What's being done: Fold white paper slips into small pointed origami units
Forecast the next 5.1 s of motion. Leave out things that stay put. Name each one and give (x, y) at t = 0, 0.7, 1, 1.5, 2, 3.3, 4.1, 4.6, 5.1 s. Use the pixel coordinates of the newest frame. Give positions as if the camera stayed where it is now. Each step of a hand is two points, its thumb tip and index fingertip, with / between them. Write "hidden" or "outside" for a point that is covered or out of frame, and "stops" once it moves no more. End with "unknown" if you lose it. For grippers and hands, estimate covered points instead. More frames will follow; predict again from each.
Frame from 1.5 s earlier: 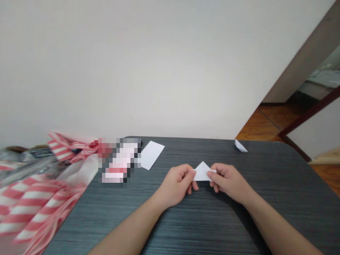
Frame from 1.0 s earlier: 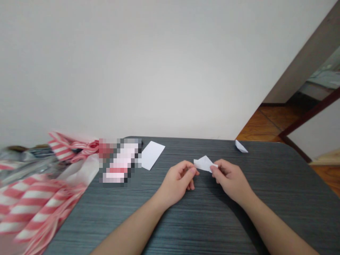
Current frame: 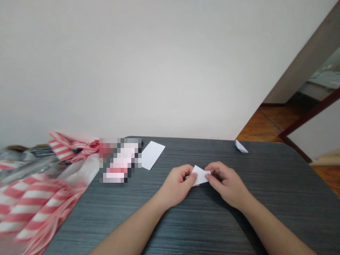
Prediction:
folded white paper slip: (200, 175) (198, 175) (198, 176) (198, 175) (199, 174) (199, 174) (200, 174) (202, 174) (206, 171)
left hand: (199, 175)/(198, 183) (199, 172)/(200, 179) (201, 173)/(199, 182) (205, 183)/(204, 182) (201, 179)/(203, 184) (203, 180)/(203, 184) (203, 179)/(203, 186) (202, 178)/(202, 189) (201, 174)/(199, 184)
right hand: (208, 176)/(206, 174) (209, 187)/(199, 182) (205, 185)/(200, 181) (208, 177)/(207, 182) (207, 178)/(204, 174) (206, 177)/(209, 187) (205, 179)/(206, 187) (205, 181)/(206, 187) (207, 176)/(209, 184)

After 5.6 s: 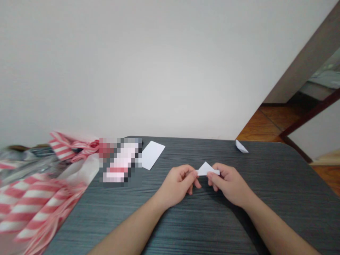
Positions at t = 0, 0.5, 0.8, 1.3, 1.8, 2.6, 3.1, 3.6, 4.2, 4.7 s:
folded white paper slip: (207, 169) (204, 170) (201, 172) (199, 175) (201, 175) (197, 171) (197, 171) (199, 174) stops
left hand: (200, 172)/(199, 182) (200, 173)/(199, 181) (200, 176)/(200, 186) (203, 178)/(199, 176) (201, 176)/(202, 178) (200, 173)/(200, 177) (198, 173)/(200, 178) (200, 177)/(202, 183) stops
right hand: (207, 175)/(210, 183) (208, 173)/(211, 182) (206, 176)/(207, 183) (206, 176)/(208, 183) (208, 174)/(205, 179) (208, 176)/(201, 175) (207, 176)/(201, 175) (207, 173)/(204, 177) stops

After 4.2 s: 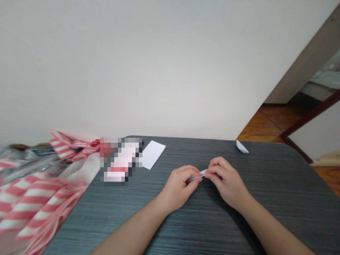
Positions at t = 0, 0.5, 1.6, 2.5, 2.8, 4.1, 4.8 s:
folded white paper slip: (200, 175) (200, 174) (199, 176) (197, 177) (196, 177) (198, 181) (197, 182)
left hand: (201, 178)/(204, 184) (201, 178)/(203, 183) (203, 180)/(205, 181) (202, 179)/(204, 183) (203, 179)/(205, 187) (205, 178)/(203, 190) (204, 182)/(204, 192)
right hand: (208, 172)/(206, 178) (209, 172)/(207, 178) (209, 175)/(207, 180) (205, 177)/(205, 184) (205, 177)/(204, 182) (210, 175)/(205, 178) (206, 180)/(209, 189)

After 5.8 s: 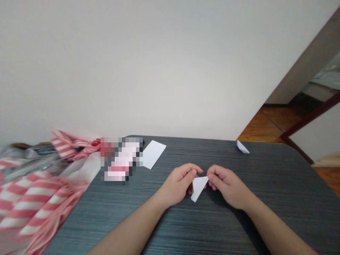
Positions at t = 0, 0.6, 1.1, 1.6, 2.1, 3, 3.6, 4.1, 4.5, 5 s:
folded white paper slip: (199, 187) (205, 191) (206, 173) (204, 172) (203, 174) (199, 168) (198, 168) (198, 170) (198, 170) (200, 173)
left hand: (198, 170)/(203, 175) (203, 186)/(206, 186) (202, 181)/(200, 185) (201, 176)/(203, 179) (203, 176)/(203, 178) (199, 169)/(200, 172) (199, 171)/(202, 171) (200, 174)/(202, 174) (200, 173)/(201, 176) (202, 176)/(203, 181)
right hand: (208, 176)/(210, 184) (203, 179)/(208, 187) (217, 164)/(212, 169) (213, 167)/(211, 171) (209, 170)/(208, 173) (211, 172)/(204, 171) (211, 173)/(203, 170) (210, 173)/(203, 172) (209, 175)/(202, 172) (208, 174)/(205, 174)

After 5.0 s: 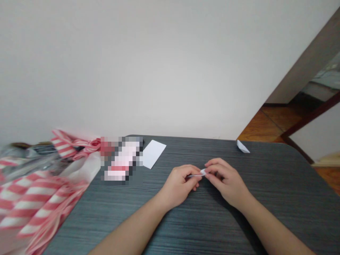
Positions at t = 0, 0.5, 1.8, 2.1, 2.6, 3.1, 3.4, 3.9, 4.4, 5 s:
left hand: (202, 177)/(203, 182) (201, 173)/(202, 176) (203, 176)/(205, 183) (203, 177)/(204, 183) (203, 177)/(204, 184) (204, 176)/(205, 182) (203, 175)/(205, 180) (203, 175)/(204, 178) (203, 181)/(204, 170) (202, 177)/(205, 181)

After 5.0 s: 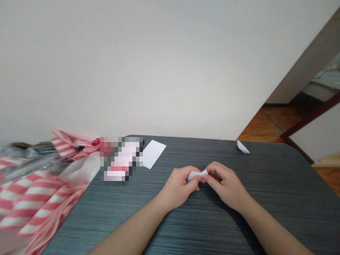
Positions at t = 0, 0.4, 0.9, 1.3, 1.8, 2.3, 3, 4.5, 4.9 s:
folded white paper slip: (198, 175) (197, 177) (194, 177) (193, 177) (196, 178) (195, 178) (194, 178) (202, 184) (202, 186)
right hand: (205, 176)/(205, 178) (205, 177)/(206, 185) (206, 179)/(203, 184) (205, 181)/(201, 187) (206, 177)/(206, 187) (204, 180)/(206, 190) (204, 182)/(205, 191) (208, 175)/(209, 182) (208, 177)/(211, 186)

